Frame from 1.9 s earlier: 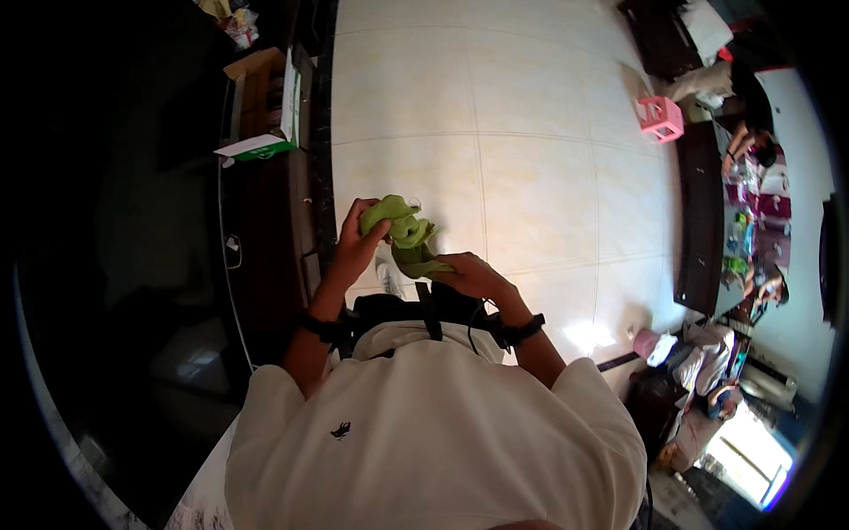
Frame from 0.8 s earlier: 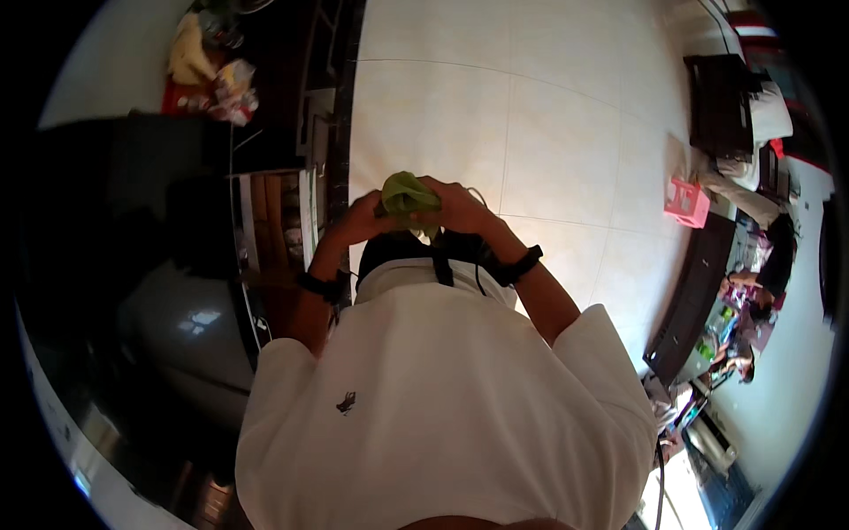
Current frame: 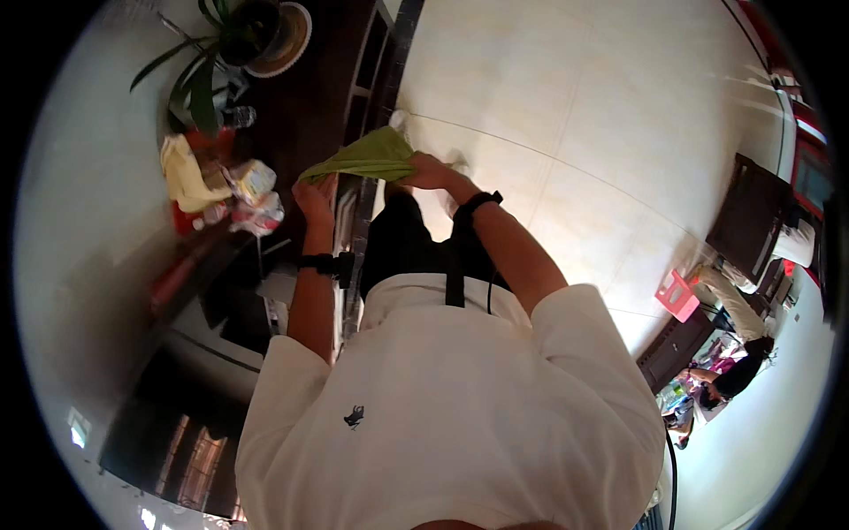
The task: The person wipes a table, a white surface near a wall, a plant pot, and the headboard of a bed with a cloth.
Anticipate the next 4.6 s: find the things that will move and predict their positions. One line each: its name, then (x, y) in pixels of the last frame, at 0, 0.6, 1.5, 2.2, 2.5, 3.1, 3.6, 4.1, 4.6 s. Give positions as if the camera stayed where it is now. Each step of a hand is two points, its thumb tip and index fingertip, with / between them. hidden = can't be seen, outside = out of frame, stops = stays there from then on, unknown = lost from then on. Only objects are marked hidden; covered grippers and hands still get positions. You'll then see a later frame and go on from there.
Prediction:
green cleaning cloth: (365, 158) (326, 101) (327, 85) (343, 36) (333, 89) (380, 102) (339, 43) (342, 57) (346, 53)
left hand: (295, 163)/(307, 157) (343, 87)/(324, 61) (333, 121)/(315, 98) (348, 65)/(328, 50) (333, 103)/(325, 85) (371, 104)/(369, 102) (338, 69)/(327, 58) (367, 79)/(350, 74) (365, 67)/(352, 58)
right hand: (386, 175)/(384, 159) (352, 129)/(358, 118) (317, 103)/(310, 86) (326, 55)/(324, 43) (360, 101)/(338, 87) (395, 95)/(374, 92) (359, 34)/(344, 19) (341, 50)/(325, 33) (355, 35)/(342, 33)

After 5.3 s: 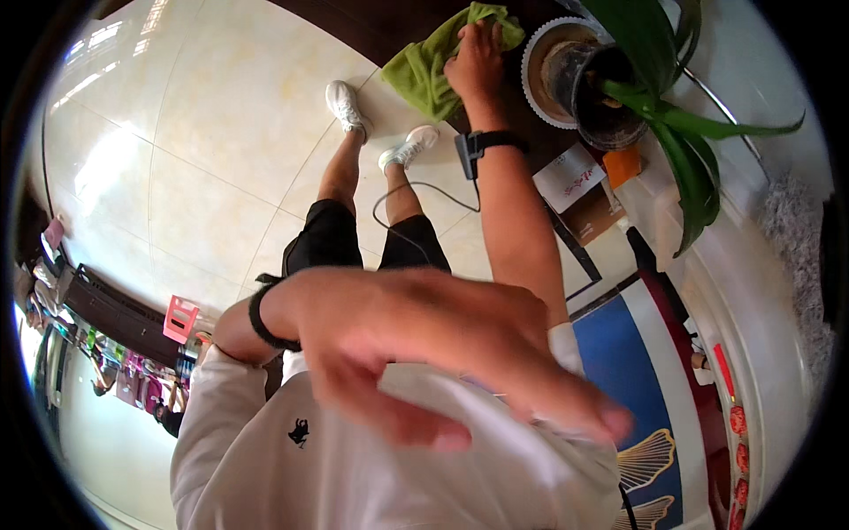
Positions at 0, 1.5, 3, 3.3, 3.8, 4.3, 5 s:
green cleaning cloth: (440, 61) (446, 51) (412, 50) outside outside (481, 93) (429, 53)
right hand: (464, 51)/(468, 31) (450, 50)/(445, 32) (441, 115)/(452, 89) (375, 56)/(398, 38) (370, 56)/(382, 33) (450, 152)/(456, 129) (436, 102)/(438, 80)

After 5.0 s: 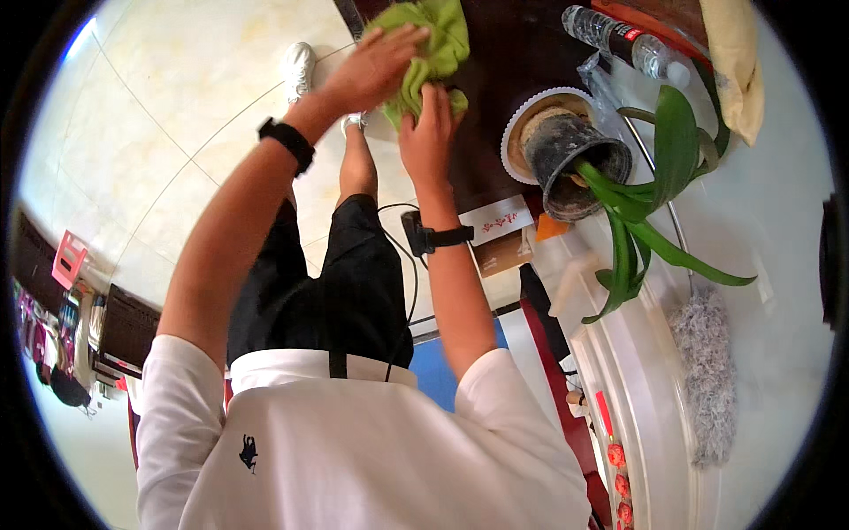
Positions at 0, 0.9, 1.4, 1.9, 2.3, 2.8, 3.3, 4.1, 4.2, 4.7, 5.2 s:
green cleaning cloth: (427, 53) (399, 26) (402, 92) (399, 73) (320, 171) (244, 335) (187, 380) (199, 405) (195, 401) (164, 397) (195, 412)
left hand: (398, 65)/(420, 48) (383, 67)/(400, 20) (425, 103)/(402, 73) (416, 75)/(404, 82) (324, 173)/(319, 161) (217, 335)/(251, 310) (215, 364)/(207, 349) (213, 397)/(212, 399) (208, 395)/(209, 397) (175, 406)/(171, 404) (204, 411)/(206, 411)
right hand: (409, 109)/(423, 87) (408, 105)/(407, 82) (418, 141)/(425, 99) (420, 117)/(429, 70) (349, 200)/(325, 169) (229, 343)/(210, 324) (189, 413)/(181, 401) (182, 410)/(188, 409) (180, 406)/(184, 405) (153, 387)/(156, 388) (186, 414)/(189, 412)

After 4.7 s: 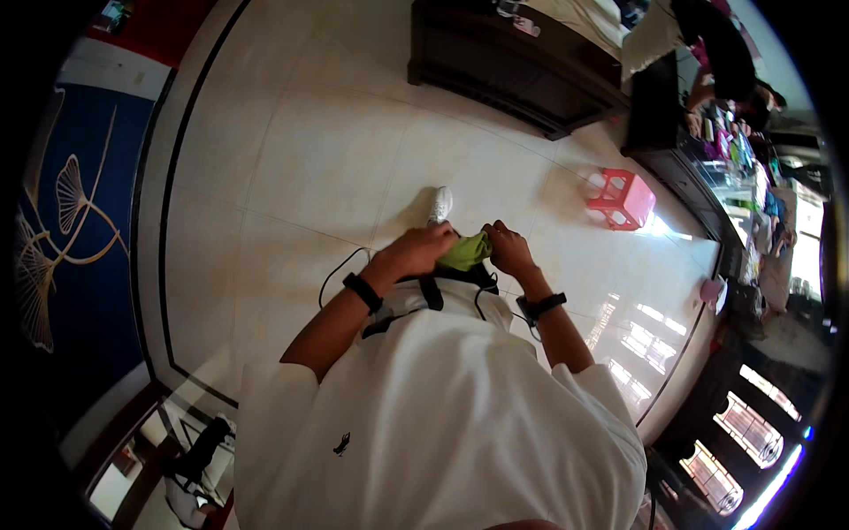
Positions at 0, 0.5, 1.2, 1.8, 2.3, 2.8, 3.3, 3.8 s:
green cleaning cloth: (466, 250) (354, 128) outside outside outside outside outside outside
left hand: (434, 255)/(447, 241) (327, 138)/(319, 123) outside outside outside outside outside outside
right hand: (492, 244)/(486, 231) (386, 129)/(377, 115) outside outside outside outside outside outside

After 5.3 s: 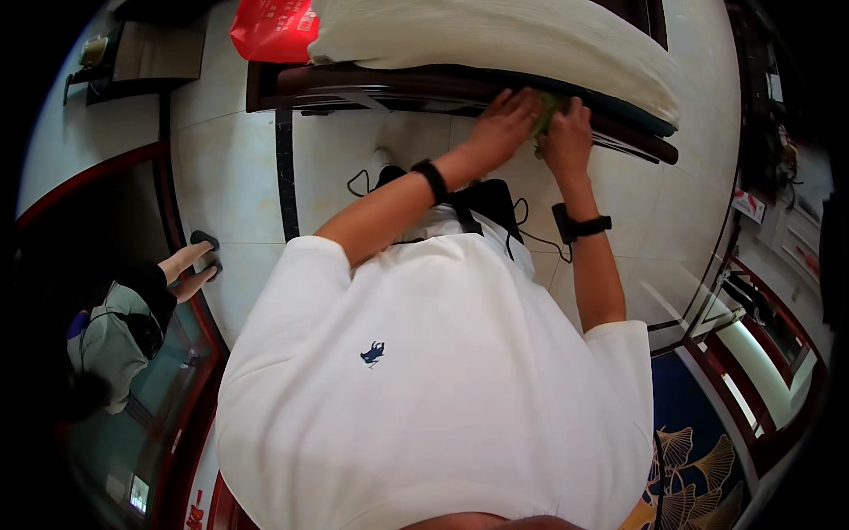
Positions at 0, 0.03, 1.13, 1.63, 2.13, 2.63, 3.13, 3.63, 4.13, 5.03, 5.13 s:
green cleaning cloth: (541, 111) (528, 106) (452, 56) (527, 67) (368, 46) (335, 42) (356, 38) (336, 48) (321, 45) (318, 19) (319, 16)
left hand: (516, 128)/(540, 104) (501, 124)/(526, 99) (432, 64)/(435, 50) (496, 71)/(502, 61) (341, 52)/(349, 27) (314, 56)/(319, 26) (339, 57)/(345, 36) (325, 68)/(323, 54) (323, 61)/(306, 24) outside/(328, 4) outside
right hand: (546, 127)/(555, 120) (533, 122)/(542, 116) (449, 52)/(452, 31) (544, 60)/(551, 52) (396, 38)/(402, 38) (344, 61)/(342, 29) (354, 42)/(359, 35) (342, 43)/(347, 38) (327, 43)/(325, 28) (321, 6)/outside (325, 5)/outside

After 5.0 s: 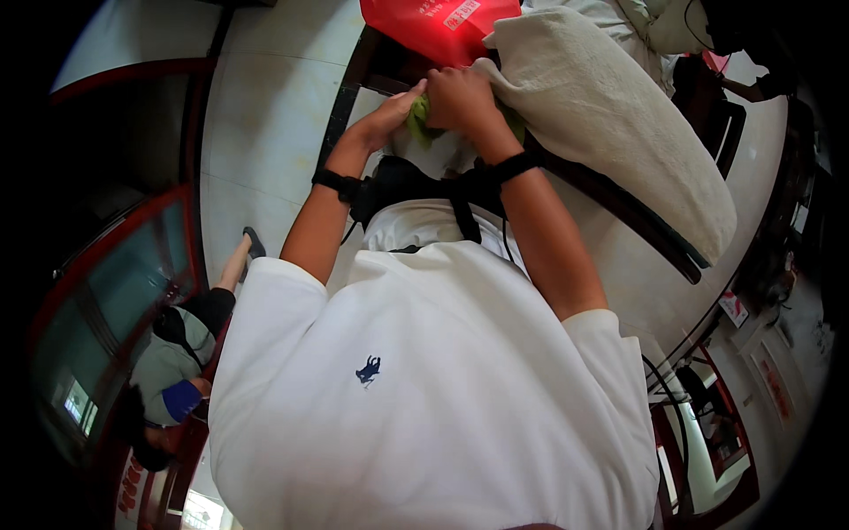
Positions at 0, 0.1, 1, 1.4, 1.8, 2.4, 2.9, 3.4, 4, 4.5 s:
green cleaning cloth: (427, 117) (429, 113) (396, 106) (435, 119) (341, 100) (404, 112) (420, 129) (438, 148) (501, 165) (485, 177)
left hand: (425, 77)/(440, 89) (429, 69)/(446, 85) (396, 100)/(406, 81) (437, 120)/(448, 103) (326, 105)/(330, 83) (399, 122)/(412, 98) (415, 132)/(415, 112) (431, 145)/(430, 141) (486, 176)/(497, 167) (486, 188)/(500, 168)
right hand: (435, 100)/(439, 85) (440, 101)/(448, 87) (403, 128)/(415, 110) (425, 152)/(437, 135) (358, 122)/(350, 98) (429, 152)/(421, 127) (445, 162)/(438, 140) (452, 166)/(457, 162) (502, 180)/(507, 171) (499, 200)/(497, 188)

